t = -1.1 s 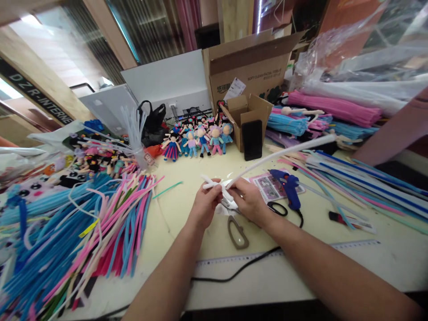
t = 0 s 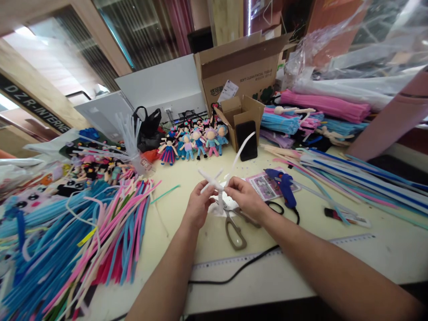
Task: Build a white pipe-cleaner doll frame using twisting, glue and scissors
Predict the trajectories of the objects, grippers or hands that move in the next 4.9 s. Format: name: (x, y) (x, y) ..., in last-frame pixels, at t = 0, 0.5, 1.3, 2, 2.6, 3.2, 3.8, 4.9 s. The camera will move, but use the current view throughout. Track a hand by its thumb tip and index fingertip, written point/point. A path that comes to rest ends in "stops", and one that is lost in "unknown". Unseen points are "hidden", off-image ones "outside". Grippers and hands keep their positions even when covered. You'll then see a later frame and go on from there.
left hand: (213, 186)/(213, 181) (211, 187)/(210, 183) (209, 183)/(216, 194) (214, 189)/(216, 184) (216, 185)/(221, 195) (215, 180)/(215, 184) (219, 187)/(218, 186) (218, 185)/(222, 189)

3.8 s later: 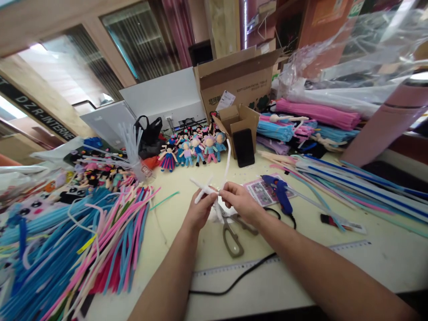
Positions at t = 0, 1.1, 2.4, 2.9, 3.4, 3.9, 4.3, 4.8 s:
left hand: (216, 194)/(215, 193) (215, 192)/(219, 195) (213, 194)/(216, 188) (212, 197)/(215, 188) (213, 195)/(215, 187) (209, 186)/(218, 196) (214, 191)/(214, 191) (214, 193)/(215, 189)

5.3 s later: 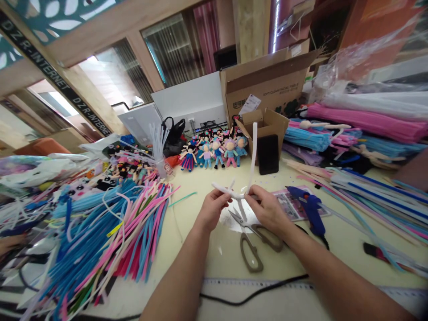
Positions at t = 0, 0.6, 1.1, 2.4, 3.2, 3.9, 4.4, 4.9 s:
white pipe-cleaner doll frame: (237, 195) (240, 194) (236, 197) (237, 194) (231, 203) (235, 201) stops
left hand: (231, 194)/(231, 193) (228, 198)/(227, 189) (229, 192)/(233, 204) (220, 194)/(222, 185) (213, 170)/(215, 169) (208, 174)/(208, 174) (327, 165)/(323, 168) (395, 155)/(389, 150)
right hand: (246, 196)/(250, 203) (248, 194)/(249, 198) (246, 199)/(245, 206) (245, 193)/(252, 201) (240, 202)/(244, 208) (242, 202)/(243, 206) (243, 201)/(238, 201) unknown

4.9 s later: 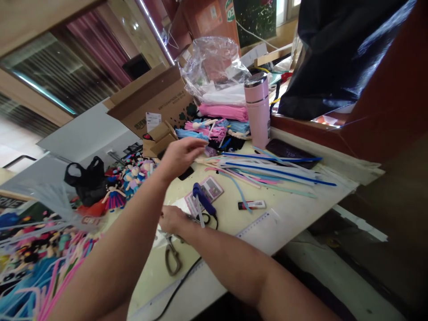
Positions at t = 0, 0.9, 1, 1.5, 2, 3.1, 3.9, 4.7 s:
white pipe-cleaner doll frame: (150, 225) (145, 225) (146, 225) (144, 222) (142, 224) (144, 216) (143, 223) (141, 223)
left hand: (204, 154)/(208, 148) (141, 231)/(147, 224) (143, 232)/(149, 225) (139, 231)/(135, 222) (132, 223)/(146, 225) (124, 224)/(138, 230) (137, 229)/(142, 220) (130, 223)/(145, 235)

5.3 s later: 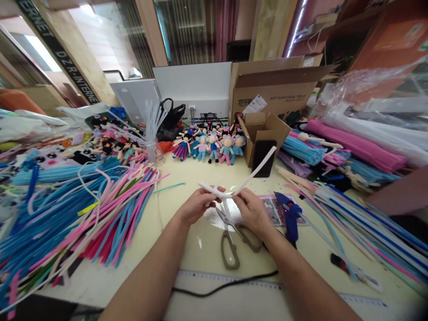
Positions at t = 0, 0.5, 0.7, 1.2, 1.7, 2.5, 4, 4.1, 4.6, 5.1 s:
left hand: (217, 197)/(223, 191) (214, 184)/(214, 194) (212, 181)/(219, 200) (219, 192)/(221, 195) (220, 196)/(222, 189) (217, 191)/(220, 195) (216, 187)/(217, 189) (218, 190)/(216, 189) (220, 193)/(218, 187) (216, 193)/(215, 186)

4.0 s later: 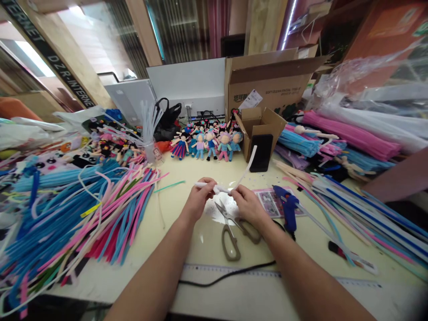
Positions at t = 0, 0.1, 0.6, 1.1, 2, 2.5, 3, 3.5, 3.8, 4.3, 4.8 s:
left hand: (214, 183)/(215, 186) (216, 186)/(215, 185) (218, 189)/(216, 183) (214, 189)/(213, 183) (211, 188)/(209, 182) (211, 183)/(209, 181) (210, 180)/(215, 194) (214, 191)/(213, 188) (214, 192)/(215, 185) (217, 182)/(220, 198) (219, 189)/(217, 191)

